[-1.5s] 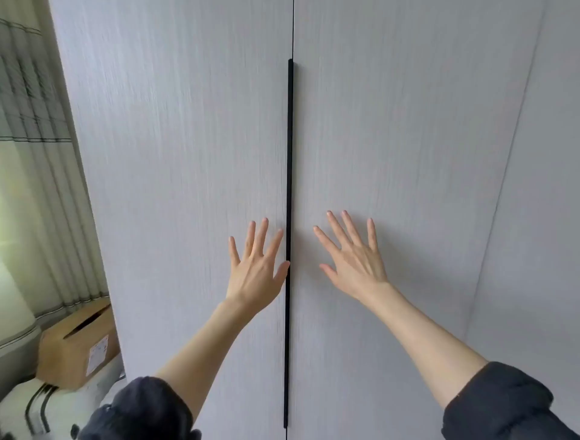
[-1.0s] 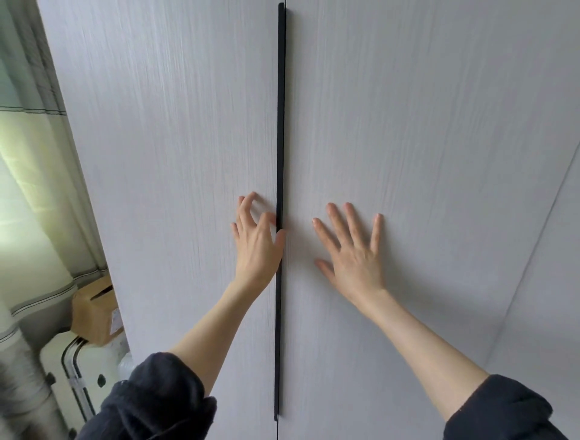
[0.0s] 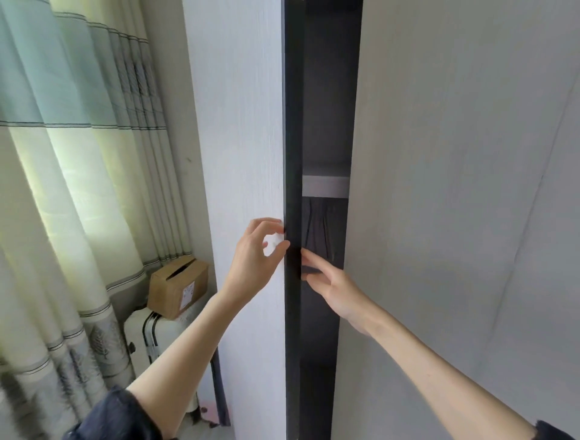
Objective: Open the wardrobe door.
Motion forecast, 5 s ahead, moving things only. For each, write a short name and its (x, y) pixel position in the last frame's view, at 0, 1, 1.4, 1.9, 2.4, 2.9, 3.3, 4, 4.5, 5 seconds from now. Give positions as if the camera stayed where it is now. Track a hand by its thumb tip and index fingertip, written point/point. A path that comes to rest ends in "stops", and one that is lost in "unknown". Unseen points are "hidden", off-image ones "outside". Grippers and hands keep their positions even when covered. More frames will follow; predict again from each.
wardrobe door with long black handle: (249, 222) (175, 238) (168, 241) (168, 241) (168, 241) (168, 241) (168, 241) hidden hidden hidden
plain wardrobe door without handle: (435, 218) (435, 218) (435, 218) (435, 218) (434, 199) (467, 237) outside outside outside outside
left hand: (287, 240)/(284, 229) (14, 278)/(27, 259) (201, 278)/(214, 262) (349, 220)/(340, 204) (344, 219)/(358, 207) (388, 261)/(418, 242) (545, 317)/outside outside outside unknown
right hand: (303, 271)/(294, 246) (77, 287)/(84, 273) (249, 268)/(250, 249) (382, 239)/(379, 210) (384, 248)/(383, 218) (408, 312)/(419, 273) outside/(574, 334) outside outside unknown

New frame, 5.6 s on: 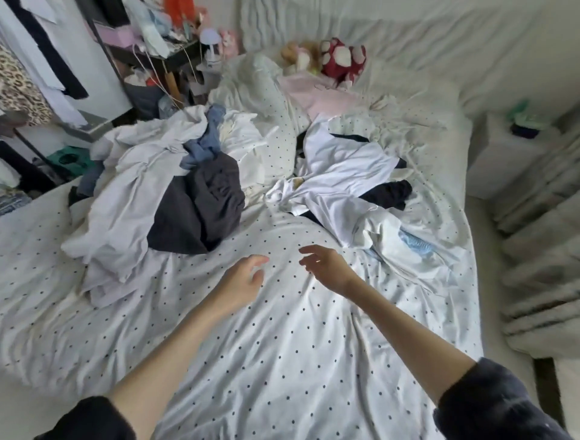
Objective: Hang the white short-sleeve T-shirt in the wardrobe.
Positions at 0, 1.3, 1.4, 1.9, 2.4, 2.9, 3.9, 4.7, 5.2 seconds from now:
white T-shirt with three bears: (335, 177) (334, 201) (337, 212) (324, 280) (324, 295) (318, 290) (269, 282) outside hidden
left hand: (261, 268)/(268, 257) (303, 277)/(311, 249) (316, 288)/(329, 258) (316, 396)/(314, 398) (262, 330)/(263, 325) (229, 309)/(228, 311) (155, 308)/(152, 305) unknown
right hand: (306, 260)/(298, 253) (351, 271)/(344, 266) (355, 296)/(347, 289) (386, 428)/(377, 427) (314, 335)/(307, 325) (273, 268)/(267, 261) (249, 224)/(256, 225) outside unknown

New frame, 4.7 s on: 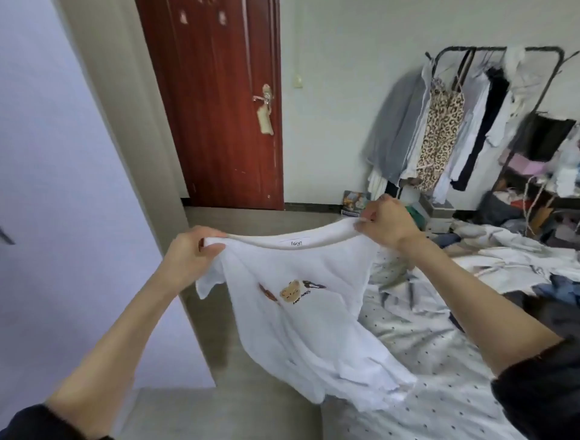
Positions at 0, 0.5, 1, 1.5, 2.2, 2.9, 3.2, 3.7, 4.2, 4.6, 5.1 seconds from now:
white T-shirt with three bears: (304, 313) (151, 372) outside outside outside outside outside outside outside outside outside
left hand: (219, 241)/(224, 237) (39, 362)/(36, 353) outside outside outside outside outside outside outside outside outside
right hand: (357, 223)/(359, 224) (217, 280)/(217, 279) (28, 326)/(24, 330) outside outside outside outside outside outside outside outside

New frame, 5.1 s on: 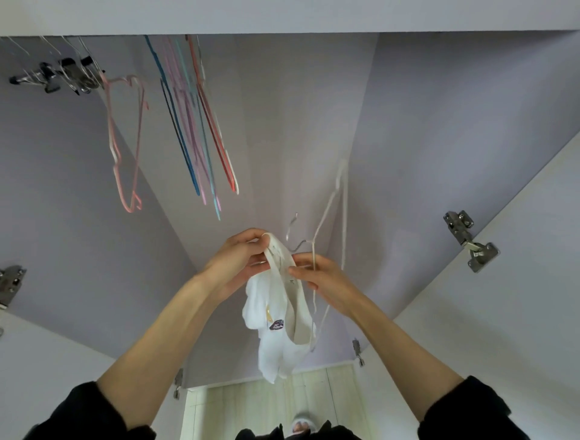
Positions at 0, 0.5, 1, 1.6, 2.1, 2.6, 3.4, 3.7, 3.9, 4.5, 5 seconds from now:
white T-shirt with three bears: (276, 313) (295, 301) (270, 330) (285, 301) (282, 297) (272, 298) (305, 305) (301, 307) (305, 300) (256, 278) (254, 279)
white wire hanger: (328, 249) (318, 229) (374, 239) (340, 205) (306, 246) (305, 228) (315, 233) (314, 229) (317, 219) (269, 204) (248, 210)
left hand: (272, 239)/(277, 241) (271, 258)/(269, 259) (285, 249)/(283, 253) (264, 234)/(273, 231) (230, 215)/(237, 208) (241, 204)/(249, 202) (237, 220)/(245, 221) (242, 235)/(240, 243) (240, 232)/(239, 229) (193, 220)/(196, 217) (175, 231)/(178, 227)
right hand: (286, 272)/(285, 264) (314, 253)/(315, 249) (387, 216)/(371, 236) (376, 211)/(382, 249) (339, 228)/(358, 253) (337, 220)/(358, 247) (300, 202)/(320, 228) (294, 196)/(322, 223) (290, 187)/(315, 217) (341, 214)/(336, 208) (363, 197)/(355, 198)

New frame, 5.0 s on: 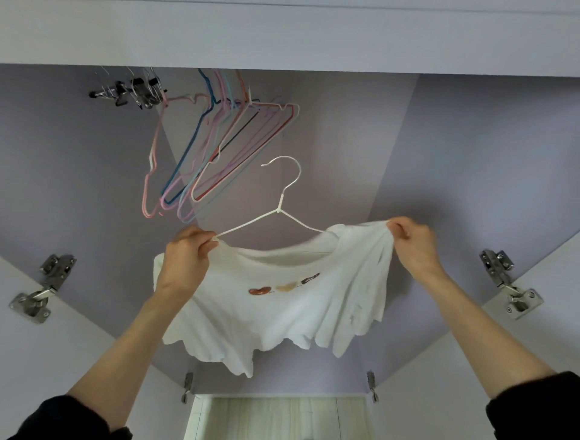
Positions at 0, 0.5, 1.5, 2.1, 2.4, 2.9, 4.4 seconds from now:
white T-shirt with three bears: (276, 295) (283, 307) (293, 317) (319, 328) (310, 332) (336, 348) (403, 225)
white wire hanger: (278, 227) (303, 238) (298, 241) (316, 245) (332, 258) (363, 268) (440, 130)
left hand: (209, 239)/(212, 236) (230, 243)/(234, 242) (231, 251)/(235, 247) (247, 248)/(254, 245) (259, 250)/(264, 249) (290, 255)/(299, 248) (326, 129)/(390, 61)
right hand: (394, 226)/(386, 225) (364, 249)/(359, 240) (386, 263)/(376, 262) (408, 270)/(399, 265) (405, 294)/(399, 285) (400, 284)/(383, 282) (437, 142)/(430, 134)

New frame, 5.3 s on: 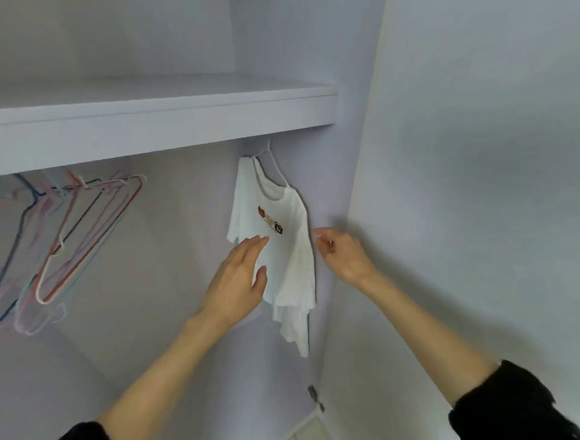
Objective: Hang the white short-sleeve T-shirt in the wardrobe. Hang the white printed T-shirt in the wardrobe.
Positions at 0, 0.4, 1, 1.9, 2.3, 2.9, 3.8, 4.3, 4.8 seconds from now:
left hand: (262, 265)/(266, 235) (407, 431)/(420, 402) unknown
right hand: (319, 241)/(311, 232) outside/(465, 431) unknown

